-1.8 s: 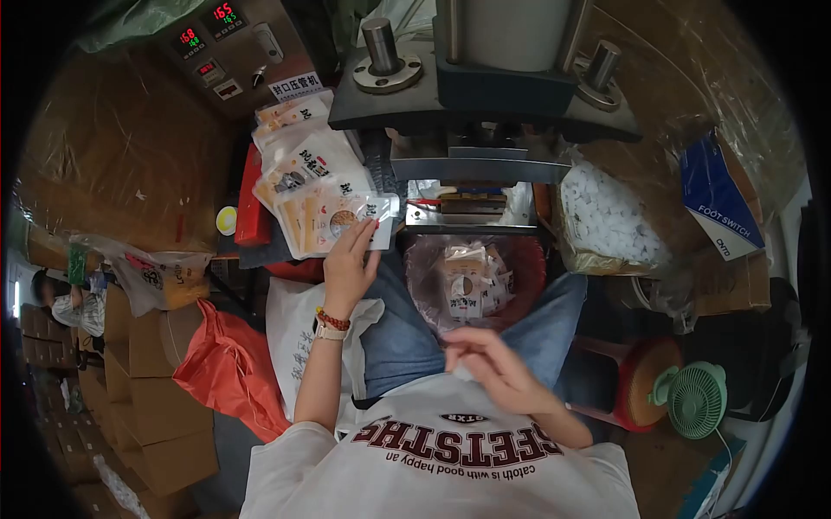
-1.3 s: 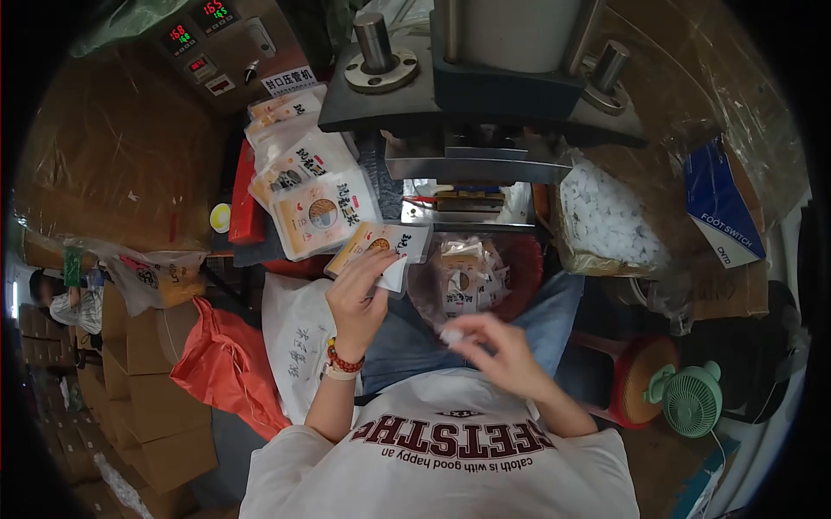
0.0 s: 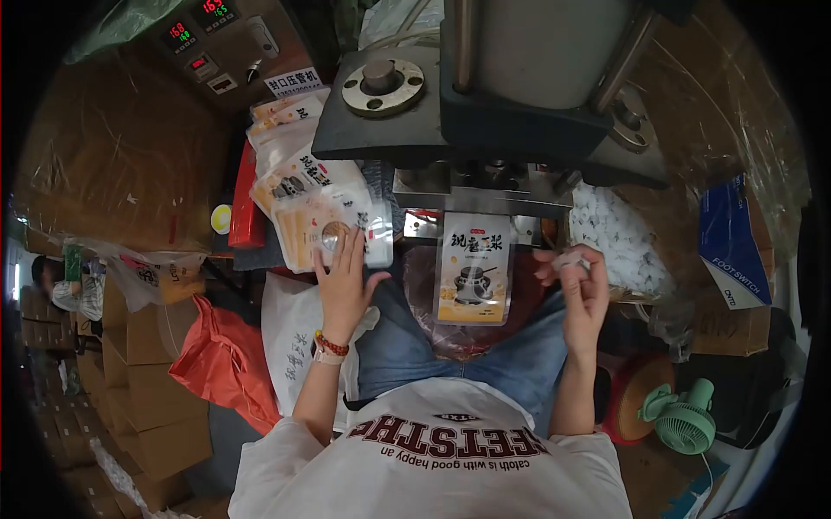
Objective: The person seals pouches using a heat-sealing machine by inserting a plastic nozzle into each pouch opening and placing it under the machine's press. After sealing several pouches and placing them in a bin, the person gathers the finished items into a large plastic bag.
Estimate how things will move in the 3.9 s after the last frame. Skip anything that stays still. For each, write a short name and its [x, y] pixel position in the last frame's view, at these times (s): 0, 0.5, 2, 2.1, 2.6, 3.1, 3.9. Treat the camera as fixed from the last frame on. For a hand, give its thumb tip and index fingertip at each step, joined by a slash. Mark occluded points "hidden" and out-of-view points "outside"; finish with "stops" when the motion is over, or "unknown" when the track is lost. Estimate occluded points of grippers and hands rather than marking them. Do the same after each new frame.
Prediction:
printed pouch: [348, 236] [430, 318] hidden hidden hidden hidden hidden
printed pouch: hidden [330, 239] [437, 306] [462, 307] [472, 269] [475, 274] hidden
printed pouch: hidden hidden [326, 230] [326, 230] [326, 230] [363, 258] [479, 271]
white plastic nozzle: [569, 262] [467, 310] hidden hidden hidden hidden hidden
white plastic nozzle: hidden hidden [461, 289] [478, 257] hidden hidden hidden
left hand: [379, 270]/[355, 232] [428, 313]/[441, 294] [423, 307]/[438, 288] [449, 291]/[454, 284] [452, 238]/[443, 232] [368, 286]/[378, 262] [466, 230]/[473, 241]
right hand: [567, 268]/[567, 252] [462, 316]/[466, 289] [484, 300]/[469, 277] [517, 279]/[514, 249] [581, 244]/[582, 230] [478, 281]/[475, 253] [585, 239]/[595, 220]

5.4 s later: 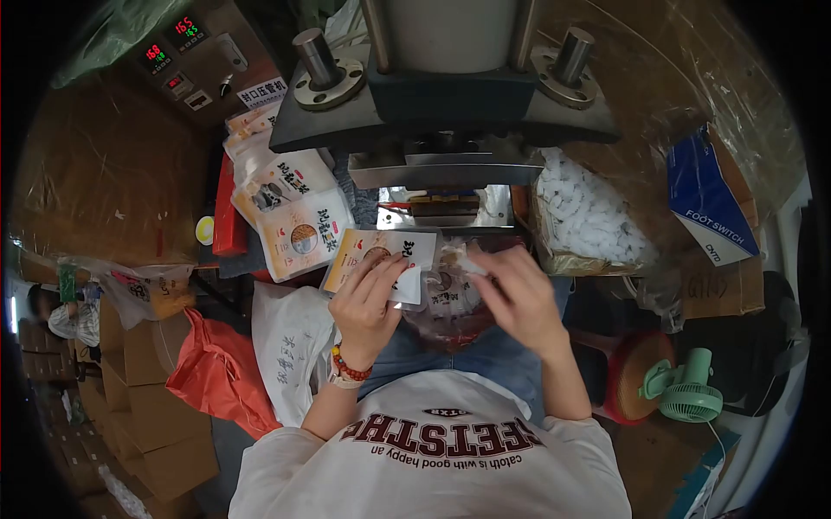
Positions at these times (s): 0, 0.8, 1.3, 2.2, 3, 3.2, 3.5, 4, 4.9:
printed pouch: [380, 263] [448, 287] [442, 253] hidden hidden hidden hidden hidden hidden
printed pouch: [306, 236] [306, 236] [306, 236] [329, 243] [448, 256] [451, 257] [453, 253] [453, 253] hidden
printed pouch: hidden hidden hidden hidden [314, 236] [314, 236] [313, 237] [283, 192] [210, 264]
white plastic nozzle: [473, 258] [455, 229] hidden hidden hidden hidden hidden hidden hidden
white plastic nozzle: hidden hidden hidden [437, 263] [445, 195] [448, 200] [451, 207] [458, 220] hidden
left hand: [384, 291]/[402, 261] [450, 270]/[453, 267] [420, 235]/[408, 226] [330, 271]/[343, 245] [436, 221]/[443, 223] [433, 217]/[438, 223] [299, 240]/[256, 231] [266, 201]/[233, 193] [249, 297]/[268, 239]
right hand: [485, 275]/[485, 250] [499, 249]/[508, 218] [558, 217]/[558, 202] [436, 280]/[439, 258] [560, 213]/[565, 199] [550, 219]/[550, 202] [552, 218]/[550, 202] [555, 219]/[554, 202] [558, 212]/[566, 184]

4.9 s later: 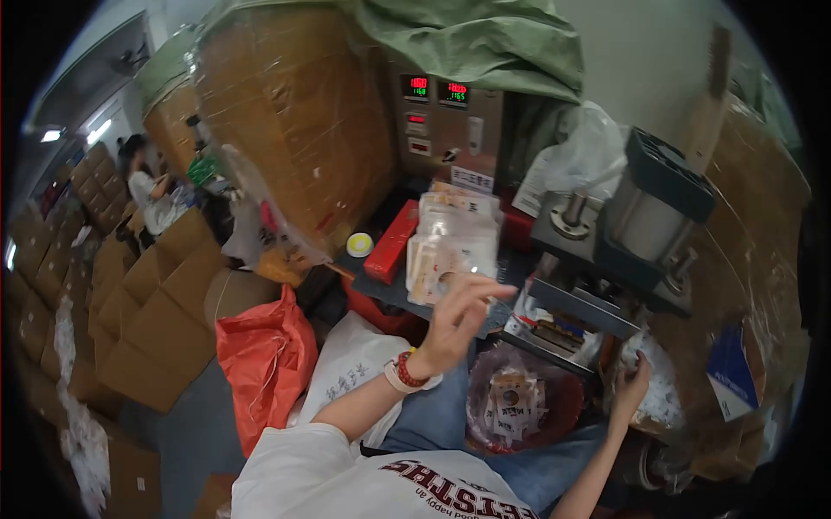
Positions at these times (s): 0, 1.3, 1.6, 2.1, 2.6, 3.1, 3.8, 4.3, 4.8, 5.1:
printed pouch: [452, 272] [470, 320] [520, 345] [558, 364] [561, 351] [561, 351] hidden hidden hidden hidden
printed pouch: hidden [459, 282] [459, 282] [459, 282] [466, 280] [506, 351] [551, 365] [550, 363] hidden hidden
printed pouch: hidden hidden hidden hidden hidden [472, 278] [472, 278] [466, 322] [552, 376] [551, 365]
white plastic nozzle: hidden [542, 387] [556, 358] [575, 325] [575, 324] [574, 324] hidden hidden hidden hidden
white plastic nozzle: hidden hidden hidden hidden hidden hidden hidden [624, 362] [568, 355] hidden
left hand: [477, 309]/[498, 286] [458, 340]/[476, 328] [490, 366]/[517, 358] [553, 350]/[553, 357] [495, 318]/[489, 286] [492, 366]/[516, 354] [555, 340]/[552, 348] [454, 344]/[472, 331] [538, 377]/[542, 373] [555, 344]/[557, 348]
right hand: [627, 372]/[641, 352] [522, 406]/[533, 391] [541, 387]/[548, 362] [622, 371]/[640, 357] [625, 379]/[626, 371] [542, 380]/[546, 362] [625, 366]/[630, 357] [610, 372]/[618, 358] [562, 380]/[577, 351] [630, 372]/[638, 362]

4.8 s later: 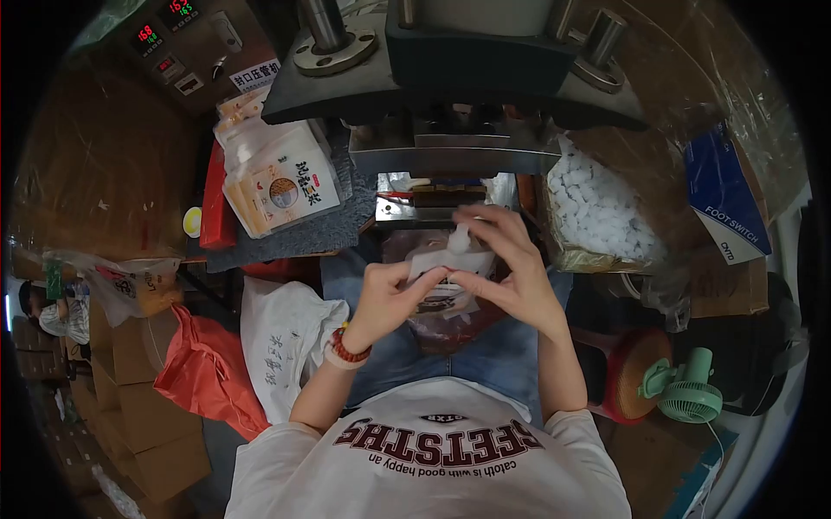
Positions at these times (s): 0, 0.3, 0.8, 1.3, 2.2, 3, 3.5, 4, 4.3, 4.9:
printed pouch: [445, 280] [449, 248] [441, 247] hidden hidden hidden hidden hidden hidden hidden
printed pouch: [287, 191] [287, 191] [305, 219] [358, 267] [451, 249] hidden hidden hidden hidden hidden
printed pouch: hidden hidden hidden [275, 185] [270, 190] [351, 244] [407, 248] [451, 243] [446, 238] [450, 224]
printed pouch: hidden hidden hidden hidden hidden [277, 185] [277, 185] [277, 185] [277, 185] [346, 246]
white plastic nozzle: hidden hidden [565, 211] [423, 268] hidden hidden hidden hidden hidden hidden
white plastic nozzle: hidden hidden hidden hidden hidden hidden [462, 253] [449, 176] stops
left hand: [436, 276]/[441, 267] [445, 214]/[452, 215] [340, 253]/[324, 216] [362, 288]/[383, 258] [338, 208]/[305, 180] [365, 277]/[385, 255] [400, 276]/[415, 256] [440, 208]/[446, 217] [413, 199]/[410, 198] [350, 274]/[361, 246]
right hand: [468, 275]/[469, 227] [570, 210]/[576, 194] [556, 223]/[561, 202] [441, 277]/[429, 250] [566, 198]/[567, 183] [437, 273]/[428, 248] [461, 278]/[461, 252] [562, 211]/[572, 198] [565, 222]/[570, 206] [492, 264]/[491, 236]

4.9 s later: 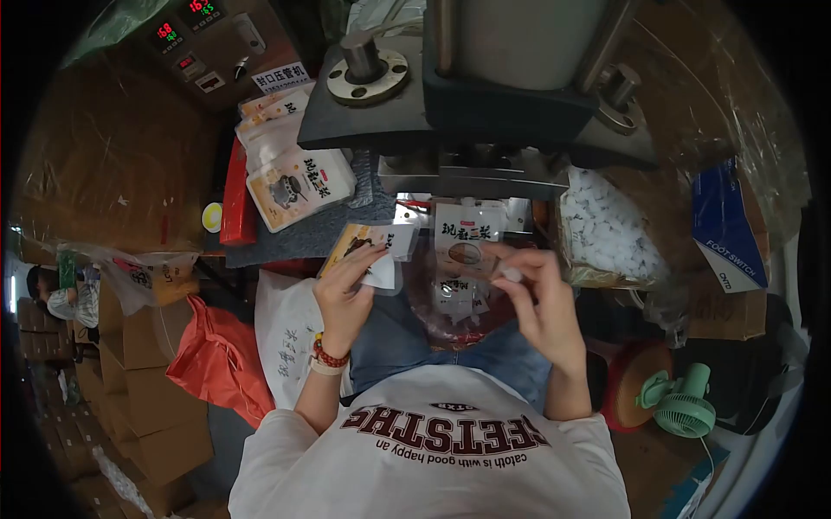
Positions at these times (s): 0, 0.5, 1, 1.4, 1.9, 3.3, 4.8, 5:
printed pouch: [367, 254] [462, 283] [458, 251] [461, 248] hidden hidden hidden hidden
printed pouch: [300, 186] [300, 186] [300, 186] [323, 235] [376, 270] [465, 251] hidden hidden
printed pouch: hidden hidden hidden [301, 185] [301, 185] [301, 185] [464, 257] [467, 246]
white plastic nozzle: [510, 274] [472, 234] hidden hidden hidden hidden hidden hidden
white plastic nozzle: hidden hidden hidden [542, 229] [432, 272] hidden hidden hidden
left hand: [369, 279]/[381, 253] [449, 278]/[457, 271] [430, 211]/[416, 205] [341, 265]/[351, 239] [384, 291]/[407, 266] [451, 215]/[452, 218] [453, 228]/[455, 228] [364, 210]/[332, 179]
right hand: [503, 281]/[504, 255] [489, 271]/[502, 231] [576, 227]/[575, 211] [538, 242]/[552, 211] [457, 289]/[436, 267] [573, 227]/[575, 207] [574, 226]/[577, 209] [577, 220]/[584, 199]

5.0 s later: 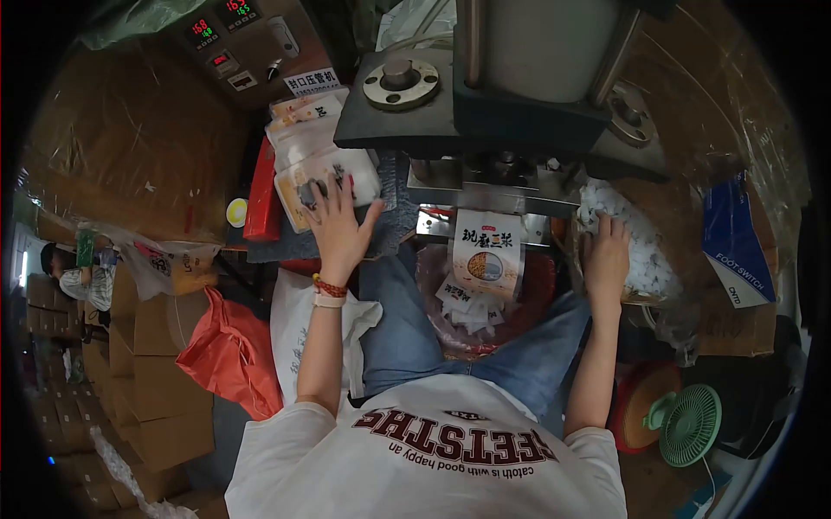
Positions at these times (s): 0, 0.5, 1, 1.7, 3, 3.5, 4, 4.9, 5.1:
printed pouch: [327, 188] [353, 248] [414, 268] [486, 265] hidden hidden hidden hidden hidden
printed pouch: hidden [328, 185] [328, 185] [328, 185] [482, 267] [482, 247] [482, 247] hidden hidden
printed pouch: hidden hidden hidden hidden [330, 185] [323, 197] [413, 269] [489, 265] [485, 264]
white plastic nozzle: hidden hidden hidden hidden [487, 210] [487, 218] [486, 231] hidden hidden
white plastic nozzle: hidden hidden hidden hidden hidden hidden [464, 279] [489, 208] hidden
left hand: [388, 215]/[358, 183] [362, 269]/[369, 246] [409, 294]/[432, 269] [480, 235]/[484, 240] [476, 239]/[483, 246] [389, 232]/[358, 193] [405, 285]/[420, 266] [477, 236]/[483, 244] [474, 236]/[480, 244]
right hand: [593, 235]/[600, 214] [603, 227]/[604, 206] [486, 301]/[482, 287] [585, 231]/[586, 216] [593, 237]/[603, 221] [593, 242]/[595, 226] [478, 290]/[489, 249] [596, 242]/[605, 221] [585, 246]/[590, 228]

